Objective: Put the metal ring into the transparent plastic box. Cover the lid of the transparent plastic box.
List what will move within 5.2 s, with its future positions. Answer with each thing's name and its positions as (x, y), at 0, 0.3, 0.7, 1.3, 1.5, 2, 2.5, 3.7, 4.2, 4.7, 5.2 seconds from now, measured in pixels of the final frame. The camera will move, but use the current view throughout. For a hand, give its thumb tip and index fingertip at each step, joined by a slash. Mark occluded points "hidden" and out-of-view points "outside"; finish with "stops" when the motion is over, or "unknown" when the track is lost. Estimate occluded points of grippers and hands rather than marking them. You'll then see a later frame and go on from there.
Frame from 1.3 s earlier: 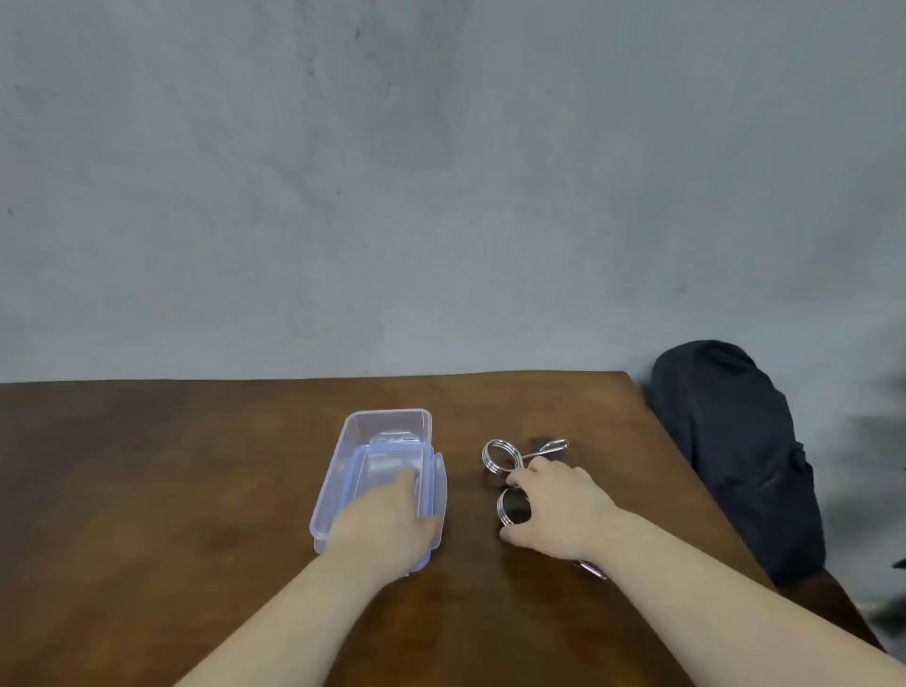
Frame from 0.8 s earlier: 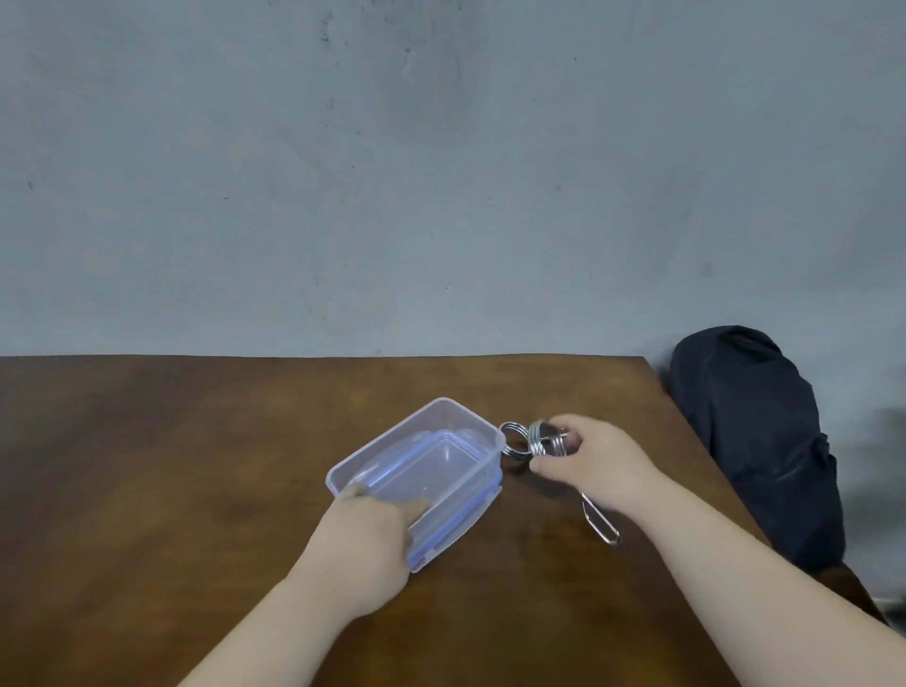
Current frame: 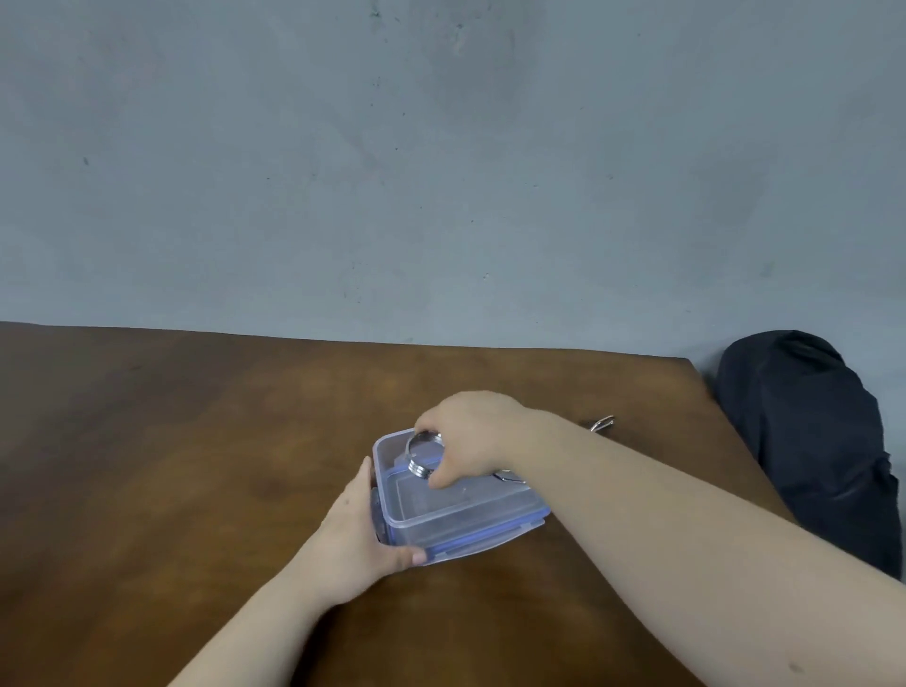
transparent plastic box: (456, 496) (472, 472) (489, 470) (504, 471) (529, 474) (524, 474) (529, 474) (543, 468) (544, 475) stops
clear lid with blue rim: (464, 520) (473, 517) (487, 503) (501, 503) (526, 503) (524, 515) (523, 507) (531, 475) (545, 447) stops
metal spring ring with handles: (432, 458) (425, 478) (506, 457) stops
metal spring ring with handles: (597, 426) (597, 426) (597, 426) (620, 409) (565, 354) (502, 470) (539, 465) stops
left hand: (436, 560)/(405, 449) (439, 544)/(419, 447) (441, 538)/(430, 433) (452, 536)/(457, 451) (476, 532)/(471, 437) (477, 531)/(473, 441) (481, 538)/(470, 440) (457, 384)/(462, 411) (477, 407)/(474, 406) (470, 412)/(476, 419) (472, 413)/(479, 410)
right hand: (433, 481)/(429, 452) (434, 518)/(423, 485) (596, 409)/(552, 389) (592, 441)/(603, 397) (524, 394)/(537, 339) (493, 495)/(490, 454) (515, 527)/(544, 526) (621, 404)/(604, 433) (618, 403)/(631, 429) (615, 418)/(613, 426) (619, 421)/(610, 423)

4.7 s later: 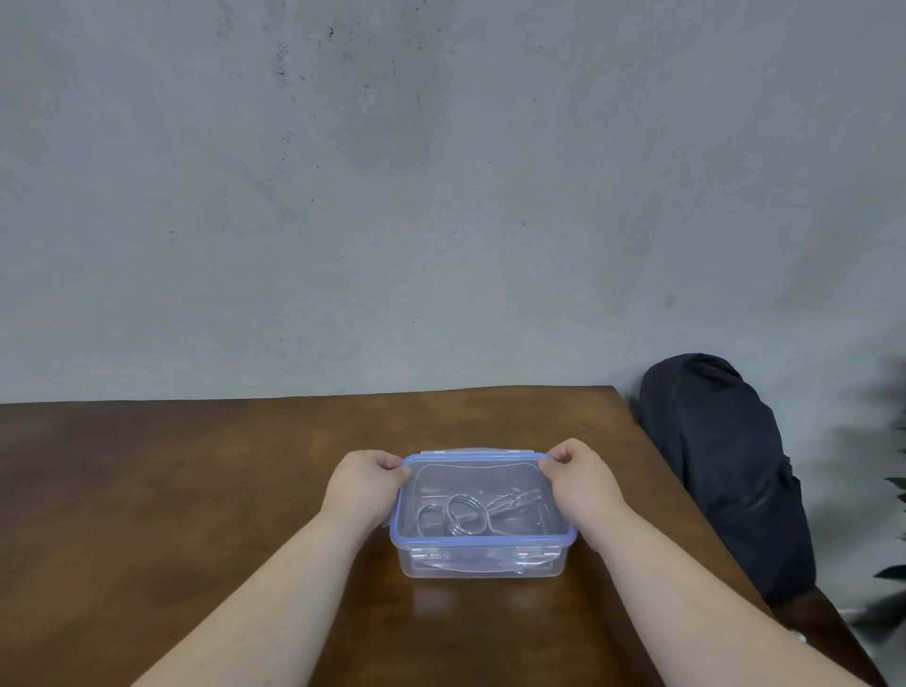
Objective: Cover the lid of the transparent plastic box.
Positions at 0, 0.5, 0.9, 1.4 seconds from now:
left hand: (404, 469)/(410, 475) (406, 469)/(414, 465) (421, 477)/(417, 451) (420, 481)/(419, 448)
right hand: (548, 459)/(548, 467) (553, 461)/(545, 463) (544, 469)/(526, 439) (534, 461)/(517, 445)

